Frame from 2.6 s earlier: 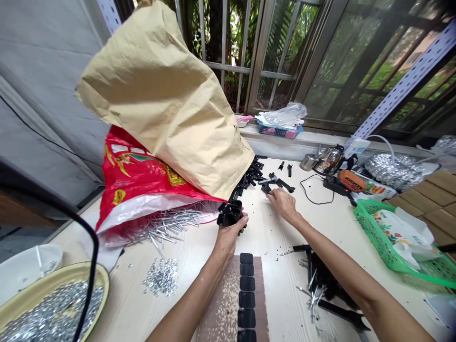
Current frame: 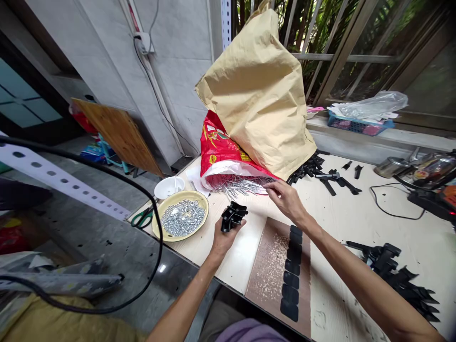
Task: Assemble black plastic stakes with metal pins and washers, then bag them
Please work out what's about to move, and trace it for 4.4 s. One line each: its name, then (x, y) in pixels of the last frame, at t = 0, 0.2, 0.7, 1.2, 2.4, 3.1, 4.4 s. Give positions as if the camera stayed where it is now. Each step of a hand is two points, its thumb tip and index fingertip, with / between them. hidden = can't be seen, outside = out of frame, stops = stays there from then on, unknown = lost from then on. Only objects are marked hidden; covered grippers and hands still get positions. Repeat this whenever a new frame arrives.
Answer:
thin metal pin: (259, 187) (252, 198) hidden hidden hidden hidden hidden
left hand: (245, 222)/(239, 217) (248, 223)/(242, 216) (249, 221)/(243, 216) (247, 216)/(242, 214) (249, 220)/(243, 209) (251, 221)/(245, 209) (252, 216)/(250, 216)
right hand: (267, 191)/(262, 190) (266, 194)/(260, 194) (256, 190)/(256, 193) (266, 188)/(264, 189) (243, 182)/(241, 178) (253, 180)/(250, 183) (265, 177)/(261, 167)

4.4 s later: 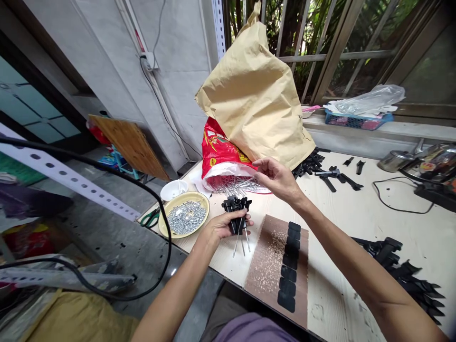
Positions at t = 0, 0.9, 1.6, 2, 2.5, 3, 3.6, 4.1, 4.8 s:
bunch of black plastic stakes: (237, 211) (240, 198) (259, 188) (259, 189) (279, 190) (294, 190) (291, 192) stops
black plastic stake with pin: hidden hidden hidden hidden hidden (311, 204) (309, 231) (298, 229) (283, 235)
left hand: (248, 213)/(247, 213) (252, 206)/(247, 198) (259, 187)/(257, 185) (263, 186)/(265, 185) (281, 196)/(278, 191) (297, 198)/(296, 184) (300, 227)/(301, 226) (228, 220)/(230, 215) (245, 222)/(246, 223)
right hand: (256, 175)/(253, 167) (254, 190)/(251, 168) (263, 191)/(272, 175) (270, 181)/(261, 177) (286, 187)/(284, 186) (311, 201)/(316, 202) (301, 234)/(296, 215) (288, 235)/(280, 227) (263, 230)/(256, 225)

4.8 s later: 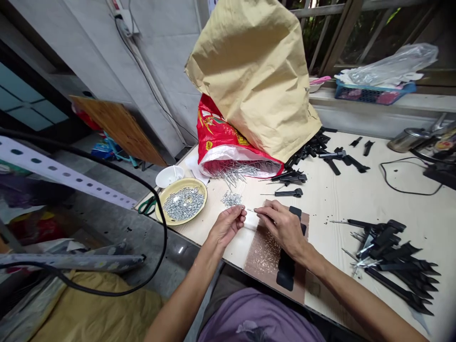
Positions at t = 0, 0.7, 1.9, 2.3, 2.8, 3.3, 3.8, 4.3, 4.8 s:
black plastic stake with pin: (284, 220) (293, 224) (308, 229) (331, 219) (330, 247) (339, 228) (332, 218) (367, 216) hidden
left hand: (243, 208)/(244, 209) (256, 208)/(255, 210) (274, 214)/(271, 219) (280, 213)/(278, 208) (276, 213)/(277, 208) (275, 213)/(277, 209) (275, 213)/(277, 209) (274, 215)/(278, 212) (239, 212)/(242, 210)
right hand: (262, 216)/(255, 211) (269, 215)/(267, 215) (284, 219)/(282, 222) (311, 214)/(309, 216) (310, 233)/(304, 237) (311, 226)/(305, 229) (307, 210)/(304, 211) (325, 210)/(330, 214) (271, 192)/(274, 194)

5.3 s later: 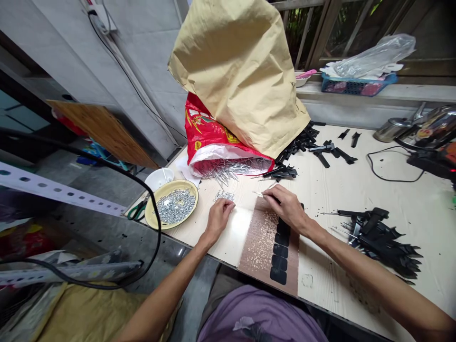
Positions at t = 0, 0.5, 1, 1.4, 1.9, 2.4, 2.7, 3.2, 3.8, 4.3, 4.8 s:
black plastic stake with pin: (284, 200) (283, 211) (286, 212) (288, 214) (309, 207) (323, 222) (315, 225) (316, 226) (316, 225) stops
left hand: (235, 204)/(234, 206) (252, 199)/(249, 200) (256, 196)/(252, 197) (260, 198)/(257, 198) (257, 201)/(256, 199) (276, 214)/(278, 216) (276, 204)/(275, 209) (282, 207)/(280, 209) (280, 207)/(280, 208) (280, 208)/(277, 213) (280, 208)/(277, 213)
right hand: (267, 197)/(261, 195) (264, 206)/(254, 199) (268, 206)/(258, 199) (271, 207)/(262, 199) (297, 195)/(289, 189) (312, 215)/(305, 211) (297, 216)/(290, 210) (293, 216)/(287, 212) (291, 214)/(288, 213) (290, 215)/(287, 215) (287, 215)/(286, 213)

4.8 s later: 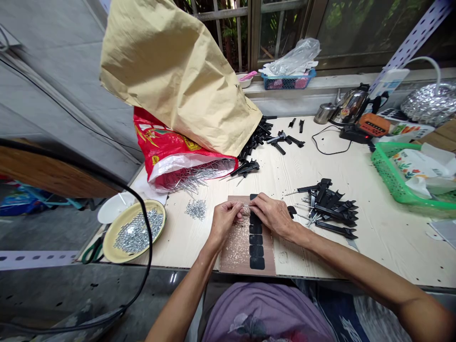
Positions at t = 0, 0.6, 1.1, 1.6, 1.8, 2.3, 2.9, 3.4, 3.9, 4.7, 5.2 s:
black plastic stake with pin: (276, 209) (275, 211) (280, 207) (279, 207) (278, 207) (276, 210) (276, 212) (285, 197) (282, 216) (318, 188) hidden
left hand: (243, 204)/(243, 209) (244, 204)/(244, 211) (247, 207)/(245, 214) (245, 205)/(244, 210) (245, 206)/(244, 211) (245, 207)/(243, 211) (246, 209)/(243, 216) (236, 201)/(241, 201) (233, 203)/(240, 202) (233, 204)/(241, 209) (215, 211)/(218, 205)
right hand: (252, 207)/(252, 206) (252, 207)/(253, 210) (256, 209)/(254, 211) (255, 208)/(254, 209) (253, 209)/(253, 209) (253, 211)/(251, 210) (254, 212)/(252, 211) (266, 205)/(265, 207) (264, 211)/(261, 216) (293, 202)/(294, 202) (230, 176)/(229, 177)

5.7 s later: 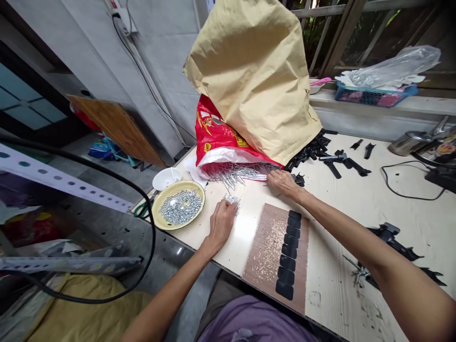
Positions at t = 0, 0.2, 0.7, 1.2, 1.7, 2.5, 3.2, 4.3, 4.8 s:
black plastic stake with pin: (285, 181) (286, 176) (291, 214) (304, 222) (311, 225) (316, 230) (319, 233) (335, 236) (334, 231)
left hand: (236, 209)/(238, 205) (239, 202)/(240, 203) (251, 199)/(250, 201) (271, 206)/(268, 206) (275, 207)/(271, 207) (278, 211)/(276, 207) (283, 216)/(279, 213) (293, 223)/(288, 208) (283, 218)/(283, 211)
right hand: (272, 177)/(271, 180) (279, 174)/(275, 172) (271, 207)/(263, 199) (283, 214)/(273, 204) (288, 216)/(279, 207) (289, 218)/(285, 214) (291, 221)/(289, 221) (313, 223)/(309, 222) (310, 234)/(304, 233)

